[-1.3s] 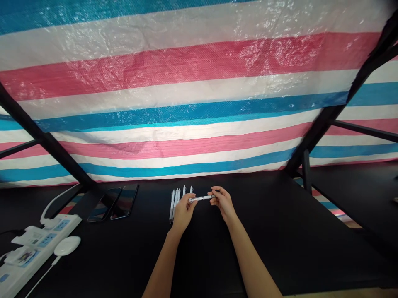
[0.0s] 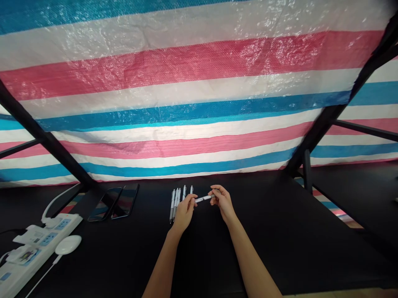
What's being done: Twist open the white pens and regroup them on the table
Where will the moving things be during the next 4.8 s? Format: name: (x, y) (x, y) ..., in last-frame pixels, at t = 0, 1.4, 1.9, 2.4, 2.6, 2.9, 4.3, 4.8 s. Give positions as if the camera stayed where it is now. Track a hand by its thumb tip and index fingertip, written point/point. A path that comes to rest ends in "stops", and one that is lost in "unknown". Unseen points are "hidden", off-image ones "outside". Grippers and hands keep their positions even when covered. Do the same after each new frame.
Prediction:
white pen: (203, 199) (192, 194) (191, 201) (191, 207) (187, 207) (189, 208) (188, 209) (186, 197)
left hand: (194, 198)/(198, 197) (187, 192)/(183, 190) (189, 193)/(181, 182) (189, 193)/(184, 184) (186, 192)/(182, 184) (187, 192)/(182, 182) (188, 192)/(185, 190) (193, 200)/(191, 189)
right hand: (212, 188)/(211, 187) (205, 191)/(201, 192) (195, 208)/(191, 214) (196, 205)/(193, 212) (208, 189)/(206, 193) (230, 185)/(230, 187) stops

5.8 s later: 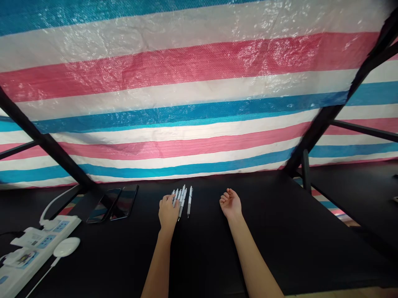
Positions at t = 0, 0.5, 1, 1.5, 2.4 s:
left hand: (176, 200)/(176, 196) (174, 197)/(174, 194) (176, 198)/(174, 194) (177, 198)/(175, 194) (187, 200)/(183, 196)

